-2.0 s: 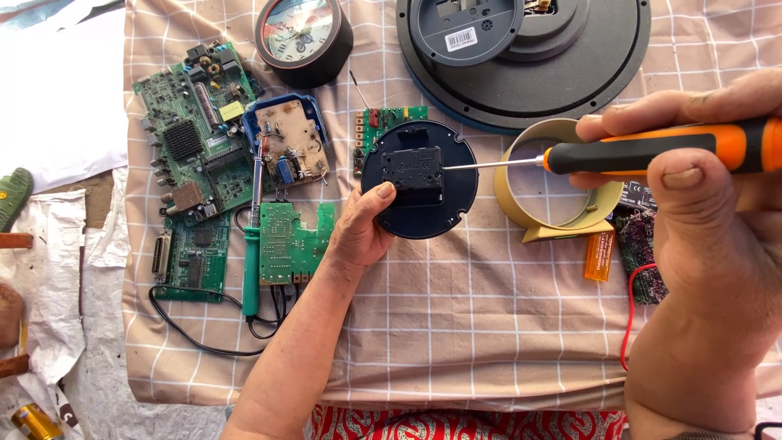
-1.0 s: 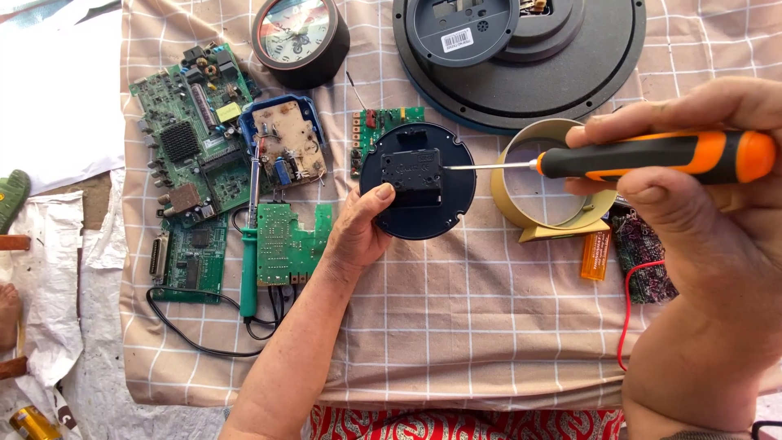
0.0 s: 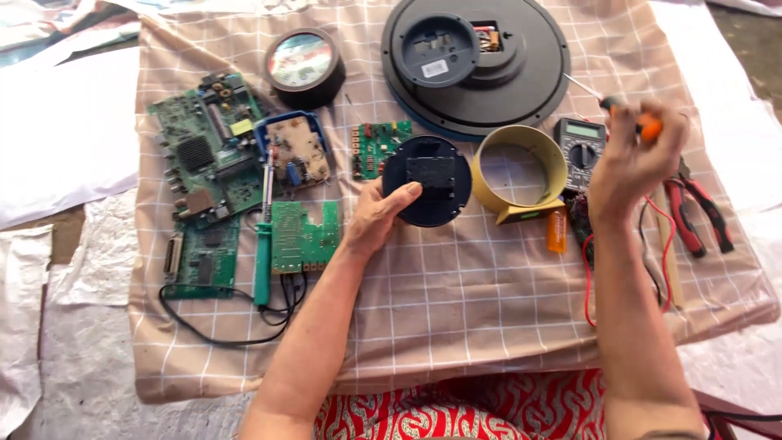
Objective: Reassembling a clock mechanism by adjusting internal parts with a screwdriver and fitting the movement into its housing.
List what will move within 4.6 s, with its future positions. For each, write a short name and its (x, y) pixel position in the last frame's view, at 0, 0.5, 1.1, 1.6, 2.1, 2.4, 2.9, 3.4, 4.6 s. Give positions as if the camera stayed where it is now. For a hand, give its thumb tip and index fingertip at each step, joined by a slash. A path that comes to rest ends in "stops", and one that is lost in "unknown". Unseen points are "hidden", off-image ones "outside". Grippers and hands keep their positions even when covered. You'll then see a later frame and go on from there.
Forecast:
orange and black screwdriver: (615, 108) (604, 132) (599, 145) (572, 155) stops
left hand: (417, 187)/(420, 186) (411, 182)/(419, 171) (405, 182)/(414, 172) (406, 182)/(411, 175) (411, 184)/(417, 175) (414, 189)/(420, 180) (434, 184)/(424, 193) (423, 182)/(397, 173) (395, 173)/(390, 171)
right hand: (626, 104)/(639, 105) (621, 145)/(625, 142) (615, 156)/(622, 149) (578, 176)/(577, 159) (581, 179)/(571, 163) (579, 174)/(571, 163) (579, 176)/(570, 164) (579, 175)/(570, 163) (414, 237)/(428, 170)

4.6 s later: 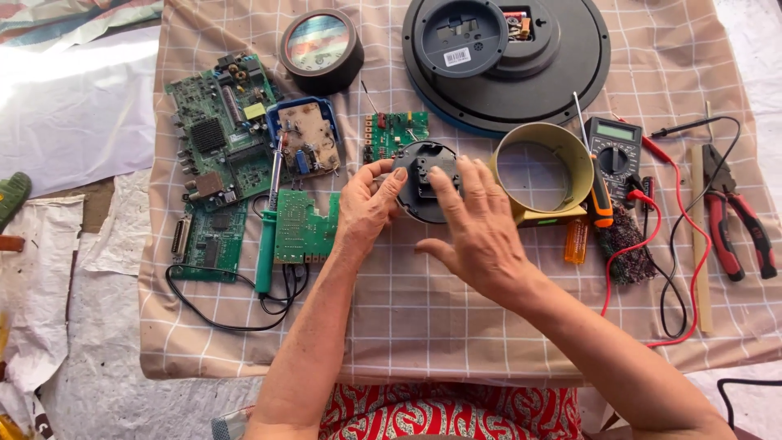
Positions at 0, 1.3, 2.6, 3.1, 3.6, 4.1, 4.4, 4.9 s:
clock movement with white dial and black back: (426, 182) (456, 169) (450, 176) (440, 181) (437, 181) (438, 187) stops
left hand: (403, 170)/(399, 166) (433, 178)/(419, 150) (408, 168)/(414, 152) (413, 178)/(418, 166) (414, 177)/(419, 166) (422, 182)/(425, 168) (424, 187)/(427, 174) (426, 188)/(431, 173)
right hand: (419, 238)/(437, 169) (467, 179)/(468, 157) (468, 180)/(461, 162) (475, 168)/(451, 165) (489, 161)/(446, 169) (465, 201)/(443, 178) stops

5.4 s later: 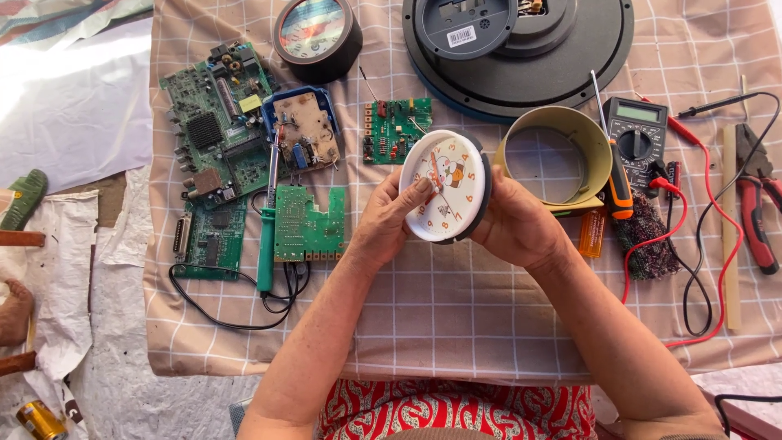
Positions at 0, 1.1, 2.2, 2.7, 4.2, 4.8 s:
clock movement with white dial and black back: (445, 186) (510, 166) (598, 116) (556, 152) (495, 193) (490, 198)
round yellow clock housing: (555, 159) (555, 159) (524, 185) (492, 210) stops
left hand: (428, 182)/(432, 164) (423, 177)/(423, 154) (503, 239)/(498, 207) (469, 265)/(460, 206) (465, 266)/(427, 179) (466, 263)/(436, 183)
right hand: (491, 174)/(446, 173) (594, 160)/(525, 132) (714, 107)/(620, 64) (648, 147)/(572, 105) (493, 249)/(491, 152) (474, 255)/(474, 165)

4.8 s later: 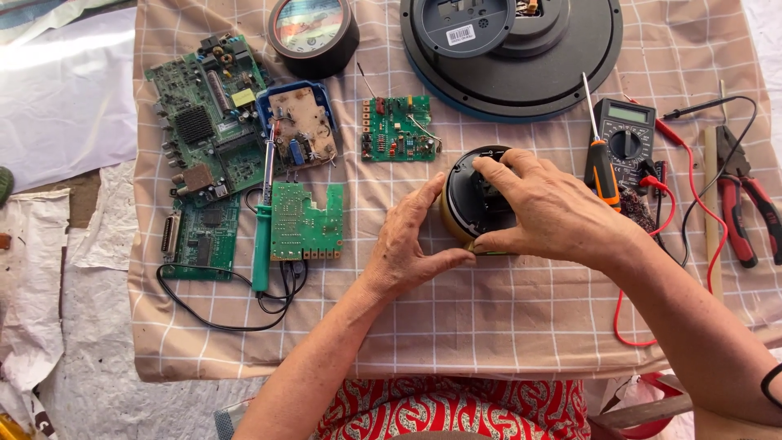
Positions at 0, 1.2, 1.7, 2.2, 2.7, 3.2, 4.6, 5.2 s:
clock movement with white dial and black back: (491, 193) (490, 197) (490, 197) (490, 197) (496, 198) (496, 198) (507, 193) (509, 195)
left hand: (469, 257)/(440, 178) (463, 239)/(457, 201) (462, 239)/(457, 199) (463, 240)/(458, 200) (459, 238)/(457, 202) (447, 221)/(442, 196) (507, 205)/(523, 139) (507, 208)/(521, 146)
right hand: (477, 249)/(476, 160) (492, 225)/(478, 165) (500, 225)/(480, 167) (505, 224)/(476, 168) (536, 171)/(533, 122) (552, 112)/(549, 111) (558, 112)/(559, 102) (554, 117)/(556, 109)

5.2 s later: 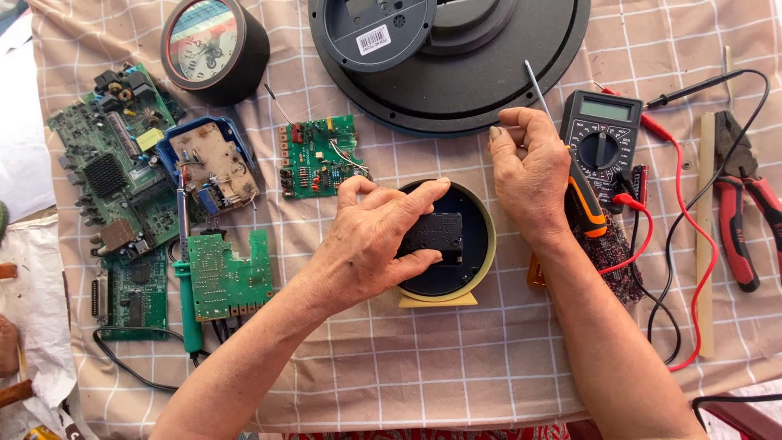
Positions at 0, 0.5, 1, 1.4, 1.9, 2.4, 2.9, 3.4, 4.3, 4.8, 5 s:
clock movement with white dial and black back: (437, 238) (438, 239) (425, 238) (420, 236) (425, 237) stops
left hand: (435, 255)/(440, 187) (435, 253)/(438, 190) (361, 202)/(367, 181) (360, 202)/(367, 182) (366, 207)/(372, 185) (371, 208)/(376, 186) (373, 208)/(378, 186) (371, 209)/(378, 188) (373, 210)/(380, 189) (374, 210)/(381, 189) (377, 212)/(385, 197)
right hand: (497, 130)/(500, 119) (494, 129)/(498, 118) (481, 138)/(482, 134) (423, 259)/(426, 198) (424, 273)/(415, 208) stops

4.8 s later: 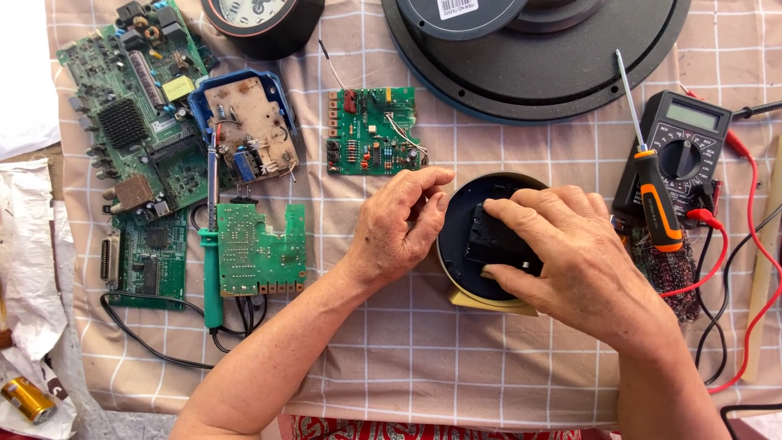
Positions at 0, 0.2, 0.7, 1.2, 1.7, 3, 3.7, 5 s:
clock movement with white dial and black back: (496, 237) (496, 238) (498, 238) (496, 237) (491, 223) stops
round yellow clock housing: (496, 242) (496, 242) (496, 242) (496, 242) (493, 228) stops
right hand: (490, 270)/(488, 206) (491, 269)/(489, 206) (499, 273)/(490, 209) (498, 268)/(489, 211) (547, 197)/(567, 159) (493, 254)/(496, 195) stops

